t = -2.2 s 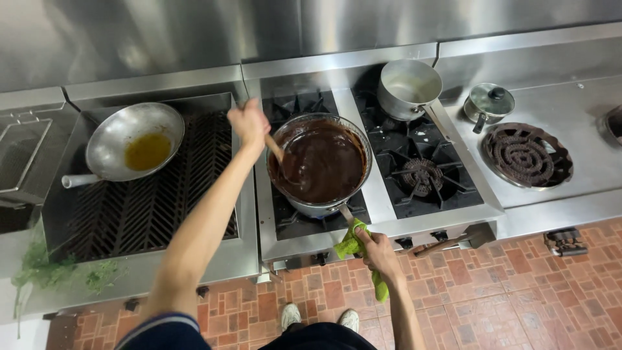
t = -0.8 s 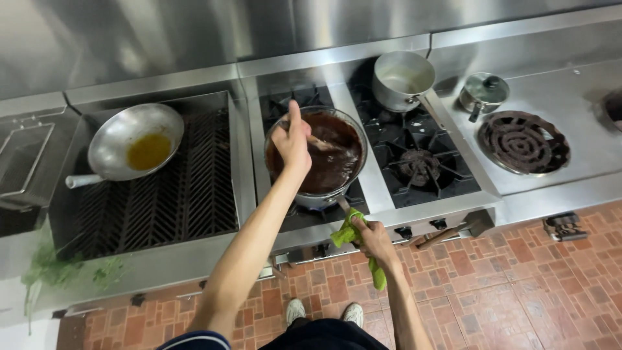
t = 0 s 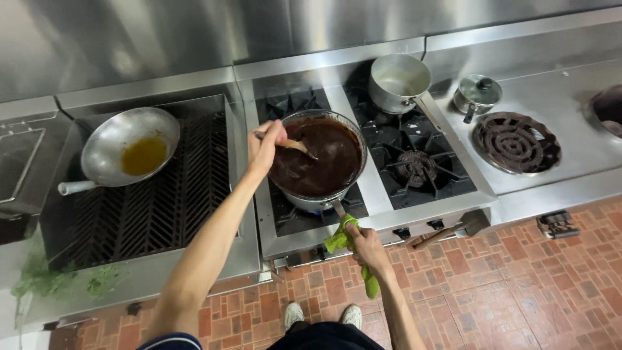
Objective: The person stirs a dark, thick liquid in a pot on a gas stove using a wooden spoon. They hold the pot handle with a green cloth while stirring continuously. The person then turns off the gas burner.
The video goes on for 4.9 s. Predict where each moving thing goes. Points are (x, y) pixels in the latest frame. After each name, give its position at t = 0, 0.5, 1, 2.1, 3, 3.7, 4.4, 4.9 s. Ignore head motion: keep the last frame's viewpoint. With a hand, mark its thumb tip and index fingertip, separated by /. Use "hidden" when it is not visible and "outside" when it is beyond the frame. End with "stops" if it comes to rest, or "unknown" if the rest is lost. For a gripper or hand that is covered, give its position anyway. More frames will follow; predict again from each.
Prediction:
wooden spoon: (294, 145) (298, 160) (329, 135) (302, 163) (267, 162) (275, 182) (276, 135) (280, 185)
left hand: (280, 120)/(285, 140) (285, 155)/(279, 160) (323, 121)/(328, 125) (291, 166)/(281, 177) (251, 187)/(250, 174) (259, 208)/(258, 197) (252, 149)/(257, 143) (289, 190)/(266, 188)

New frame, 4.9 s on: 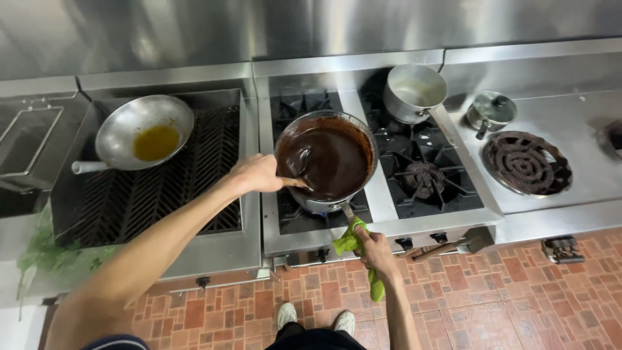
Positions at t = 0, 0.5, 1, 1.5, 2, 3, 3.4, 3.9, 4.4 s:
wooden spoon: (291, 182) (322, 148) (289, 143) (304, 188) (327, 143) (300, 172) (320, 150) (328, 152) (301, 168)
left hand: (300, 187)/(276, 183) (306, 144)/(310, 145) (280, 135)/(282, 139) (286, 202)/(287, 201) (305, 147)/(309, 148) (291, 182)/(282, 185) (308, 157)/(302, 165) (310, 164)/(320, 163) (271, 167)/(278, 172)

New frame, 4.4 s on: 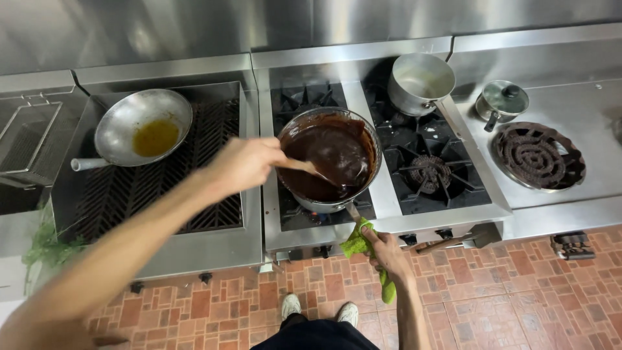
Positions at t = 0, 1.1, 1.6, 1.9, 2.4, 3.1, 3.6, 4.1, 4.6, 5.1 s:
wooden spoon: (300, 166) (335, 145) (269, 140) (289, 182) (317, 148) (270, 166) (320, 169) (303, 113) (288, 184) (347, 154)
green cloth: (359, 241) (359, 241) (360, 240) (361, 242) (359, 241) (358, 241) (357, 241) (359, 239) (356, 242) (318, 252)
left hand: (269, 166)/(277, 171) (320, 148)/(318, 149) (250, 134)/(246, 139) (283, 185)/(268, 189) (310, 158)/(300, 169) (253, 161)/(244, 176) (298, 180)/(301, 175) (289, 105)/(285, 108) (272, 196)/(266, 196) (323, 164)/(329, 154)
right hand: (361, 230)/(362, 246) (363, 229)/(363, 243) (364, 229)/(365, 245) (362, 229)/(365, 245) (362, 229)/(363, 244) (364, 229)/(364, 245) (360, 230)/(361, 247) (363, 228)/(365, 244) (357, 232)/(359, 248) (319, 243)/(315, 250)

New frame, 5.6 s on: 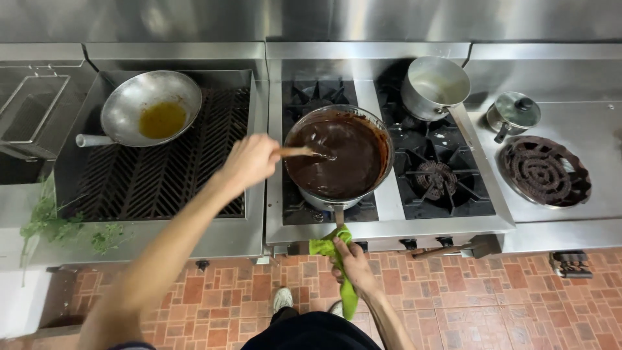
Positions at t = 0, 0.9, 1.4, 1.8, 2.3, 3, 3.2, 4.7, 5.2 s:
wooden spoon: (296, 152) (280, 177) (283, 121) (336, 101) (353, 119) (285, 173) (299, 184) (319, 178) (311, 153)
green cloth: (333, 248) (341, 247) (378, 239) (389, 229) (386, 230) (356, 246) (350, 246) (352, 246) (357, 244)
left hand: (270, 158)/(273, 164) (252, 177)/(264, 185) (264, 106)/(271, 104) (329, 84)/(334, 88) (345, 103)/(344, 104) (269, 168)/(262, 169) (283, 179)/(280, 192) (305, 185)/(299, 194) (289, 172)/(282, 166)
right hand: (335, 241)/(334, 249) (344, 236)/(342, 249) (381, 235)/(381, 248) (387, 225)/(385, 226) (385, 226)/(383, 226) (356, 238)/(355, 247) (351, 239)/(350, 252) (353, 240)/(352, 252) (357, 239)/(356, 251)

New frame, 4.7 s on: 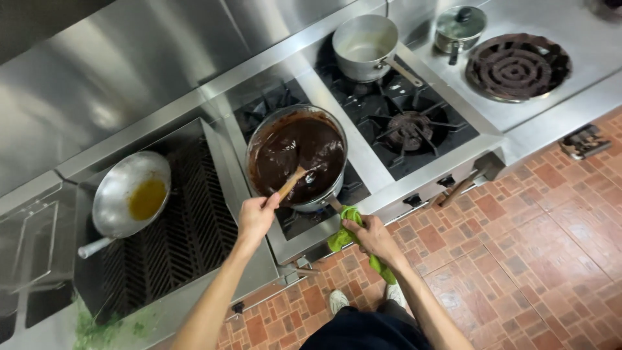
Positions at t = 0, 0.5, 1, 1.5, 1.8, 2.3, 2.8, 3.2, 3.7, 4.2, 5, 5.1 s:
wooden spoon: (290, 184) (263, 168) (248, 187) (257, 207) (259, 205) (238, 166) (280, 196) (274, 165) (283, 130) (235, 149) (262, 166) (269, 171)
left hand: (278, 196)/(279, 207) (251, 194)/(243, 192) (240, 215)/(233, 212) (252, 232)/(246, 229) (254, 231)/(247, 227) (227, 185)/(218, 178) (266, 205)/(267, 217) (261, 181)/(264, 192) (260, 125)/(261, 125) (221, 156)/(213, 164) (249, 170)/(242, 176) (256, 170)/(247, 176)

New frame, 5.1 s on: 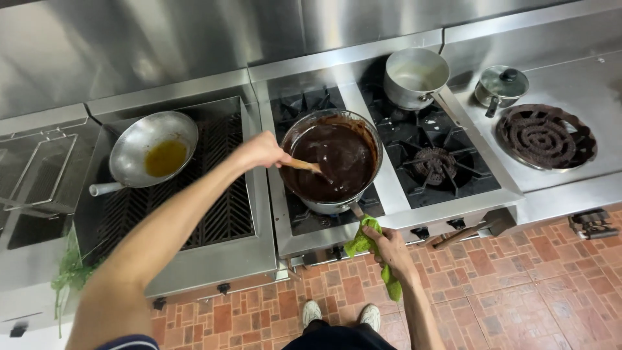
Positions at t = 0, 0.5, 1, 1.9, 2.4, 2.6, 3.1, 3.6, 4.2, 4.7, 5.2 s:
wooden spoon: (302, 165) (322, 126) (299, 128) (301, 151) (309, 143) (300, 142) (307, 148) (309, 147) (308, 149) (303, 142) (294, 146)
green cloth: (364, 239) (371, 234) (386, 226) (380, 229) (378, 230) (379, 230) (362, 238) (324, 251) (307, 251) (306, 257) (374, 268)
left hand: (292, 161)/(280, 164) (337, 113)/(327, 114) (306, 108)/(300, 116) (291, 139)/(292, 145) (300, 132)/(303, 137) (287, 130)/(292, 135) (296, 135)/(297, 138) (299, 135)/(303, 142) (299, 137)/(303, 145) (294, 130)/(298, 135) (294, 129)/(298, 150)
right hand: (363, 227)/(368, 240) (370, 226)/(376, 237) (381, 215)/(392, 225) (376, 217)/(382, 228) (375, 218)/(381, 229) (375, 219)/(382, 230) (357, 227)/(362, 239) (325, 237)/(320, 248) (312, 237)/(310, 248) (302, 242)/(301, 257) (373, 253)/(366, 267)

